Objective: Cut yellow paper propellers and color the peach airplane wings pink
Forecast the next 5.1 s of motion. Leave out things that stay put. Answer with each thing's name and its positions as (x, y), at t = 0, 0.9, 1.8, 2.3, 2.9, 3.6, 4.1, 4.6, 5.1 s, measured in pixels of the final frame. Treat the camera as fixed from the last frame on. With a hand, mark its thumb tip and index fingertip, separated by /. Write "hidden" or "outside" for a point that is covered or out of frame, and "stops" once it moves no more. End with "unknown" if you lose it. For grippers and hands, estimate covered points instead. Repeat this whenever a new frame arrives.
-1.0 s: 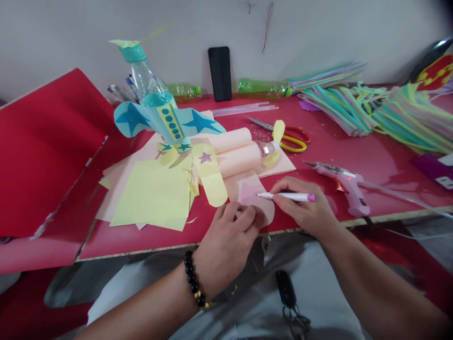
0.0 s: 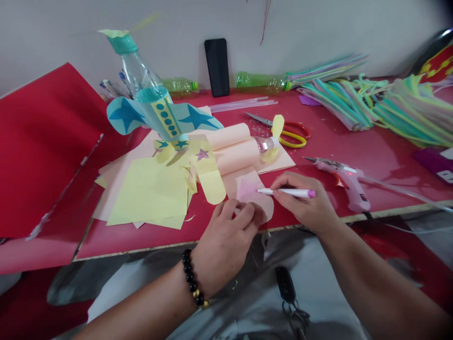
white marker with pink end: (287, 193) (285, 194) (289, 197) (284, 197) (288, 194) (261, 199) (268, 197) (263, 201) (269, 198)
left hand: (252, 231)/(262, 218) (252, 231)/(262, 218) (253, 231)/(262, 216) (254, 230)/(261, 217) (254, 234)/(264, 214) (247, 232)/(252, 216) stops
right hand: (278, 193)/(278, 198) (275, 195)/(275, 199) (277, 197)/(276, 202) (275, 199)/(273, 202) (272, 193)/(272, 193) (251, 200)/(251, 200) (257, 196)/(258, 199) (254, 200)/(254, 202) (258, 196)/(259, 199)

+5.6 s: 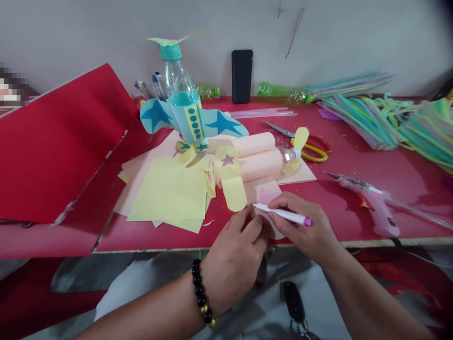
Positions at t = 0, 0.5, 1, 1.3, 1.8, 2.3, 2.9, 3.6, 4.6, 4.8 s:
white marker with pink end: (283, 213) (288, 211) (292, 209) (288, 212) (298, 215) (311, 210) (309, 208) (303, 207) (321, 215) (307, 199)
right hand: (272, 213)/(272, 214) (275, 208)/(276, 210) (281, 205)/(282, 208) (277, 210)/(277, 211) (286, 210)/(287, 215) (296, 206)/(297, 206) (295, 205)/(297, 207) (291, 205)/(291, 204) (306, 208)/(306, 212) (294, 197)/(294, 198)

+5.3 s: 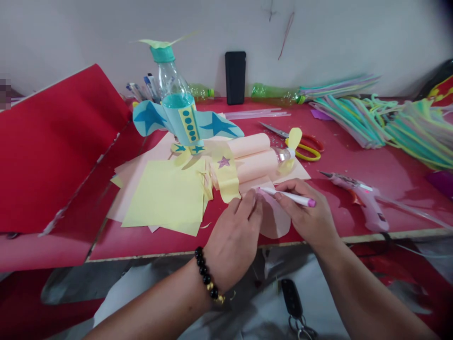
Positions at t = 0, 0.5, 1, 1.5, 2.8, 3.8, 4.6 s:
right hand: (277, 194)/(277, 193) (275, 195)/(275, 194) (276, 197)/(275, 199) (276, 195)/(276, 196) (275, 201)/(274, 204) (282, 196)/(282, 200) (281, 196)/(280, 199)

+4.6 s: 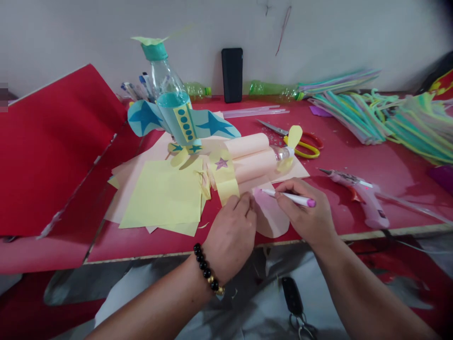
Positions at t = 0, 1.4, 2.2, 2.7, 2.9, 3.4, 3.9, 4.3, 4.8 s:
white marker with pink end: (290, 197) (298, 199) (301, 200) (307, 199) (306, 200) (305, 203) (306, 206) (297, 206) (321, 224)
left hand: (253, 216)/(254, 202) (253, 217)/(254, 203) (254, 216)/(259, 206) (254, 218)/(258, 205) (254, 217)/(258, 205) (255, 217)/(259, 205) (255, 217)/(260, 206) (250, 217)/(257, 204) (199, 198)/(220, 190)
right hand: (279, 195)/(278, 197) (286, 195)/(285, 201) (290, 196)/(288, 201) (295, 196)/(293, 199) (294, 197)/(293, 201) (292, 198)/(291, 204) (290, 201)/(290, 206) (286, 200)/(287, 204) (297, 232)/(301, 215)

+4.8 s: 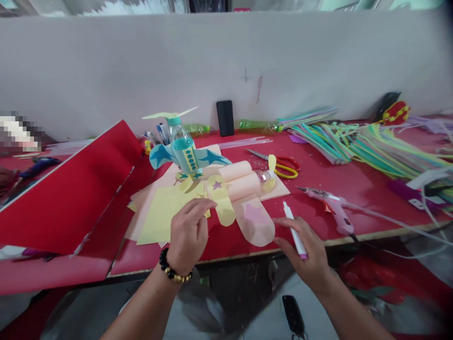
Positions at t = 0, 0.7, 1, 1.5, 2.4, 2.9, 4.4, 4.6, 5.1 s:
white marker with pink end: (294, 230) (287, 245) (296, 236) (272, 207) (273, 217) (280, 220) (266, 197) (262, 190) (283, 214)
peach paper bottle airplane: (243, 186) (248, 193) (250, 193) (255, 197) (254, 197) (253, 199) (249, 194) stops
left hand: (202, 214)/(217, 208) (203, 195)/(206, 181) (214, 194)/(215, 183) (234, 206)/(232, 186) (209, 224)/(221, 220) (240, 256)/(245, 259) (255, 237)/(254, 219) (256, 232)/(252, 219) (257, 230)/(253, 214)
right hand: (279, 239)/(280, 224) (274, 250)/(274, 236) (282, 243)/(284, 231) (249, 229)/(262, 202) (273, 230)/(260, 216) (286, 232)/(270, 227) (268, 202)/(257, 201) (266, 198)/(254, 199) (279, 213)/(272, 214)

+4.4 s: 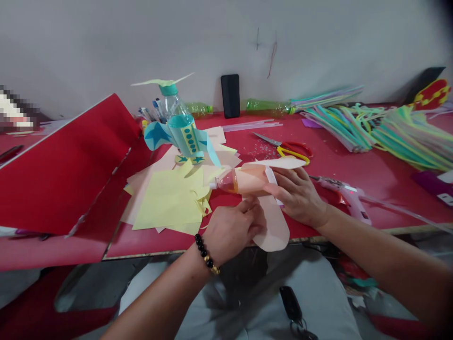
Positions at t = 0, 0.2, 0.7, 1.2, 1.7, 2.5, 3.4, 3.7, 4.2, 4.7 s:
white marker with pink end: (273, 184) (269, 177) (294, 204) (302, 207) (294, 208) (286, 205) (289, 203) (287, 201) (286, 210) (297, 206)
left hand: (258, 226)/(258, 208) (260, 221)/(256, 207) (262, 219)/(257, 202) (255, 209)/(251, 192) (255, 210)/(255, 182) (254, 207)/(253, 190) (257, 212)/(251, 196) (257, 213)/(253, 194) (258, 211)/(253, 194) (258, 217)/(253, 194)
right hand: (275, 190)/(263, 189) (273, 186)/(259, 186) (289, 202)/(281, 203) (283, 203)/(283, 205) (278, 206)/(281, 205) (274, 204)/(276, 205) (277, 202)/(275, 196) (275, 200)/(275, 198) (273, 209)/(273, 210) (281, 202)/(277, 195)

